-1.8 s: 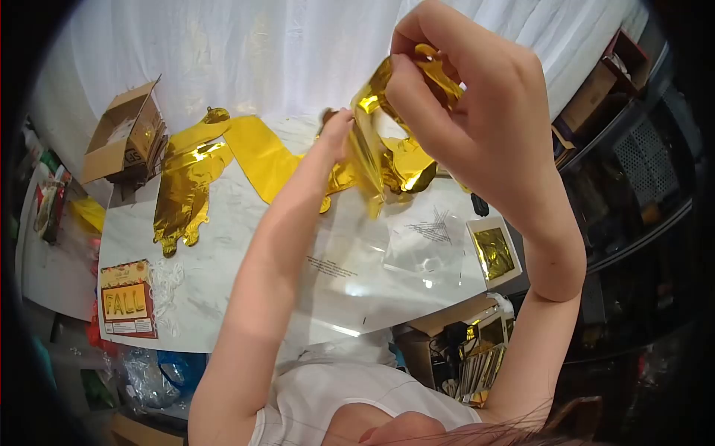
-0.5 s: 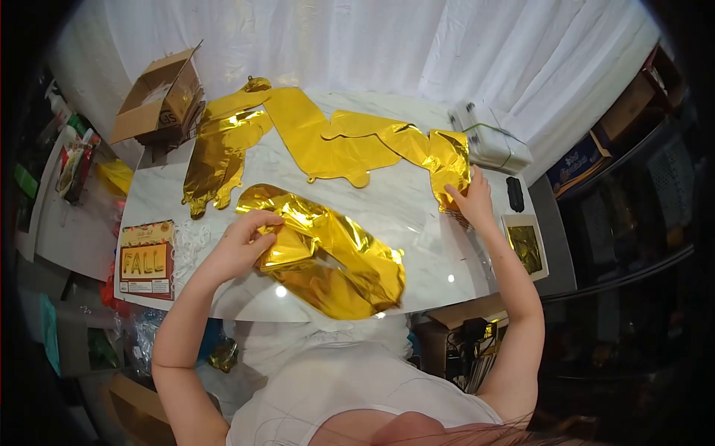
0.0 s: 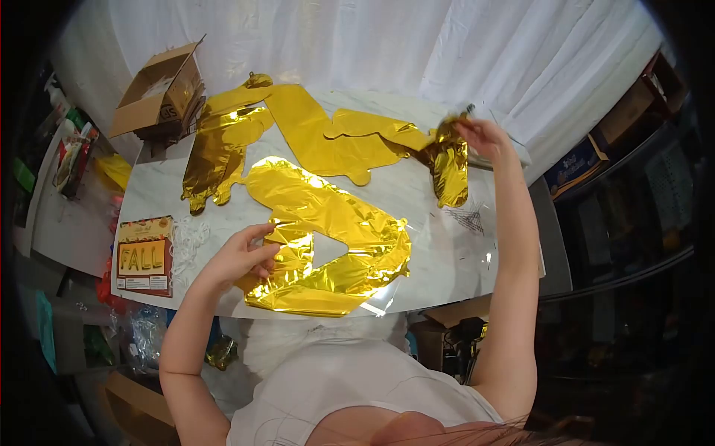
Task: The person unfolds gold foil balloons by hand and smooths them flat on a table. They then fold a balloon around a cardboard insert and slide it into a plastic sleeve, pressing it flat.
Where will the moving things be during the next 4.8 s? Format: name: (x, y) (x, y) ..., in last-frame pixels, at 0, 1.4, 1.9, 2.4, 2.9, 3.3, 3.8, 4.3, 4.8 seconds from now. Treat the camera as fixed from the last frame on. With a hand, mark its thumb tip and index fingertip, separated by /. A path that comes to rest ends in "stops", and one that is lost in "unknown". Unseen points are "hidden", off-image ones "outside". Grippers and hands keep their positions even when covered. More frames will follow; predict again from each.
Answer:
gold foil letter L balloon: (430, 143) (358, 128) stops
gold foil letter L balloon: (315, 139) (315, 139) (305, 131) (305, 132) (305, 132) (307, 131) (307, 127) (353, 94) (387, 11)
left hand: (277, 251)/(273, 228) (300, 194)/(298, 183) (307, 192)/(306, 169) (303, 194)/(304, 167) (300, 196)/(301, 164) (301, 194)/(303, 161) (306, 191)/(309, 169) (311, 195)/(310, 170) (315, 192)/(315, 166)
right hand: (466, 115)/(461, 119) (325, 180)/(322, 171) (326, 155)/(327, 150) (321, 176)/(323, 170) (319, 175)/(322, 170) (322, 156)/(322, 153) (319, 151)/(329, 149) (379, 42)/(376, 52) outside

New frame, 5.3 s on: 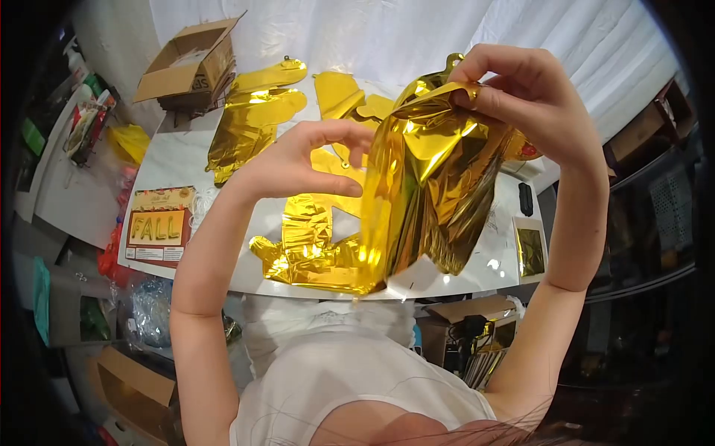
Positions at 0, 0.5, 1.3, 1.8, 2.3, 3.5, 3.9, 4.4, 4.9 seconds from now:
gold foil letter L balloon: (436, 178) (355, 220) (290, 238) (318, 229) (337, 238) (334, 238) (337, 240) (345, 237) (344, 236)
left hand: (355, 186)/(378, 125) (362, 156)/(325, 103) (219, 233)/(252, 150) (247, 214)/(259, 217) (286, 275)/(276, 244) (251, 295)/(257, 299) (260, 316)/(261, 323) (253, 280)/(257, 263) (255, 276)/(257, 258)
right hand: (463, 95)/(453, 94) (324, 117)/(319, 107) (360, 235)/(342, 205) (404, 222)/(414, 211) (408, 217)/(416, 209) (412, 210)/(416, 199) (420, 206)/(424, 196) (419, 218)/(422, 197) (416, 228)/(411, 210)

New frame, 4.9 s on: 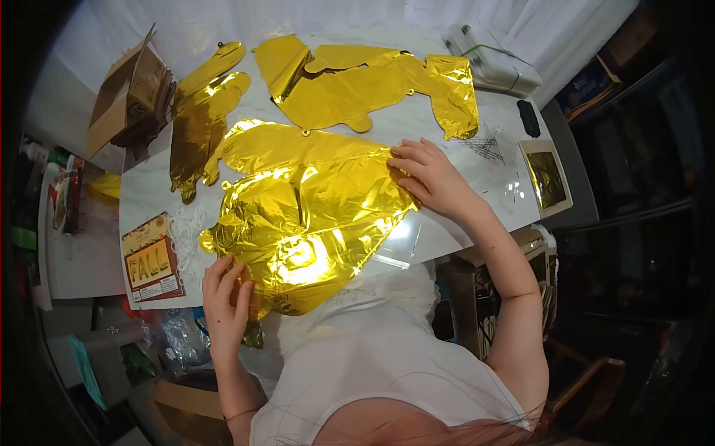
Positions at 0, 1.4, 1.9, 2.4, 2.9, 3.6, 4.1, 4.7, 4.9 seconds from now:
gold foil letter L balloon: (307, 223) (221, 279) (221, 279) (221, 279) (221, 279) (221, 279) hidden hidden hidden
gold foil letter F balloon: (203, 117) (196, 117) (200, 121) outside (282, 3) (315, 206) (290, 232) (286, 233) (284, 235)
left hand: (242, 284)/(238, 266) (189, 235)/(181, 216) (183, 197)/(183, 189) (185, 191)/(186, 188) (210, 176)/(157, 81) (228, 219)/(214, 181) (208, 245)/(199, 221) (216, 255)/(208, 228) (211, 261)/(203, 233)
right hand: (404, 182)/(393, 163) (188, 191)/(190, 183) (179, 149)/(189, 148) unknown

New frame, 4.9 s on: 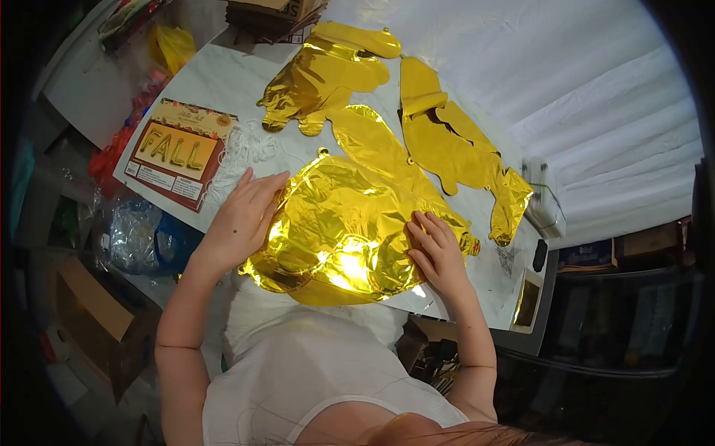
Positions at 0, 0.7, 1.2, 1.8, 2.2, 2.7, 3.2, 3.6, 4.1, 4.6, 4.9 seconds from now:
gold foil letter A balloon: (378, 154) (378, 154) (384, 157) (387, 160) (389, 164) (385, 189) (386, 184) (391, 187) (399, 193) (403, 195) (405, 198)
gold foil letter F balloon: (341, 229) (354, 224) (351, 229) (352, 232) (361, 232) (368, 235) (363, 226) (367, 228) (376, 233) (383, 235) (386, 235)
left hand: (270, 206)/(286, 175) (236, 275)/(251, 267) (283, 285)/(290, 287) (291, 282)/(298, 284) (293, 291)/(302, 291) (316, 291)/(309, 284) (308, 165)/(306, 156) (325, 271)/(337, 226) (347, 290)/(367, 252) (348, 280)/(366, 238) (349, 267)/(360, 223)
right hand: (412, 252)/(411, 224) (385, 308)/(394, 268) (373, 301)/(369, 285) (379, 299)/(377, 286) (411, 286)/(407, 271) (415, 277)/(414, 271) (413, 251)/(416, 253) (412, 251)/(415, 252) (412, 253)/(416, 249) (437, 268)/(443, 258) (438, 266)/(442, 259)

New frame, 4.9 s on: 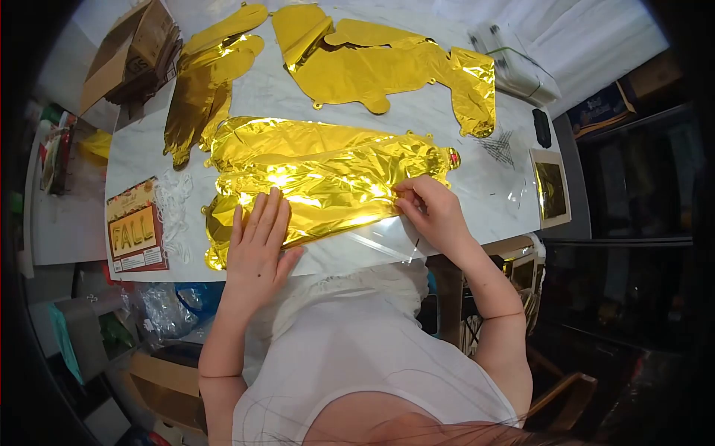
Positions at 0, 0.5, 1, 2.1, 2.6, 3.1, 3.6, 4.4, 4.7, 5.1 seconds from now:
gold foil letter A balloon: (324, 147) (305, 146) (303, 143) (330, 146) (329, 144) (293, 144) (287, 144) (292, 143) stops
gold foil letter F balloon: (318, 198) (302, 203) (295, 202) (315, 193) (320, 194) (286, 201) (284, 205) (289, 205) stops
left hand: (298, 249)/(284, 202) (240, 272)/(237, 254) (250, 265)/(244, 240) (328, 269)/(312, 221) (335, 278)/(312, 218) (327, 285)/(300, 226) (278, 251)/(241, 208) unknown
right hand: (401, 200)/(402, 190) (377, 190)/(366, 172) (348, 199)/(327, 171) (339, 266)/(326, 213) (385, 262)/(400, 198) (330, 218)/(311, 168) unknown

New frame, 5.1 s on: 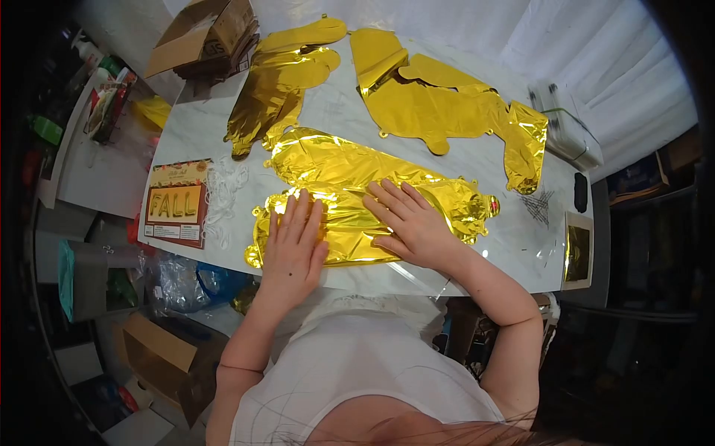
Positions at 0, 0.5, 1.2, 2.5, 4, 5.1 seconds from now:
gold foil letter A balloon: (357, 165) (363, 166) (363, 167) (361, 169) (356, 173) (347, 182)
gold foil letter F balloon: (344, 223) (349, 225) (351, 225) (361, 229) (357, 231) (326, 238)
left hand: (323, 245)/(315, 201) (337, 241)/(328, 200) (338, 243)/(324, 201) (337, 246)/(324, 205) (325, 244)/(314, 205) (281, 195)/(289, 171)

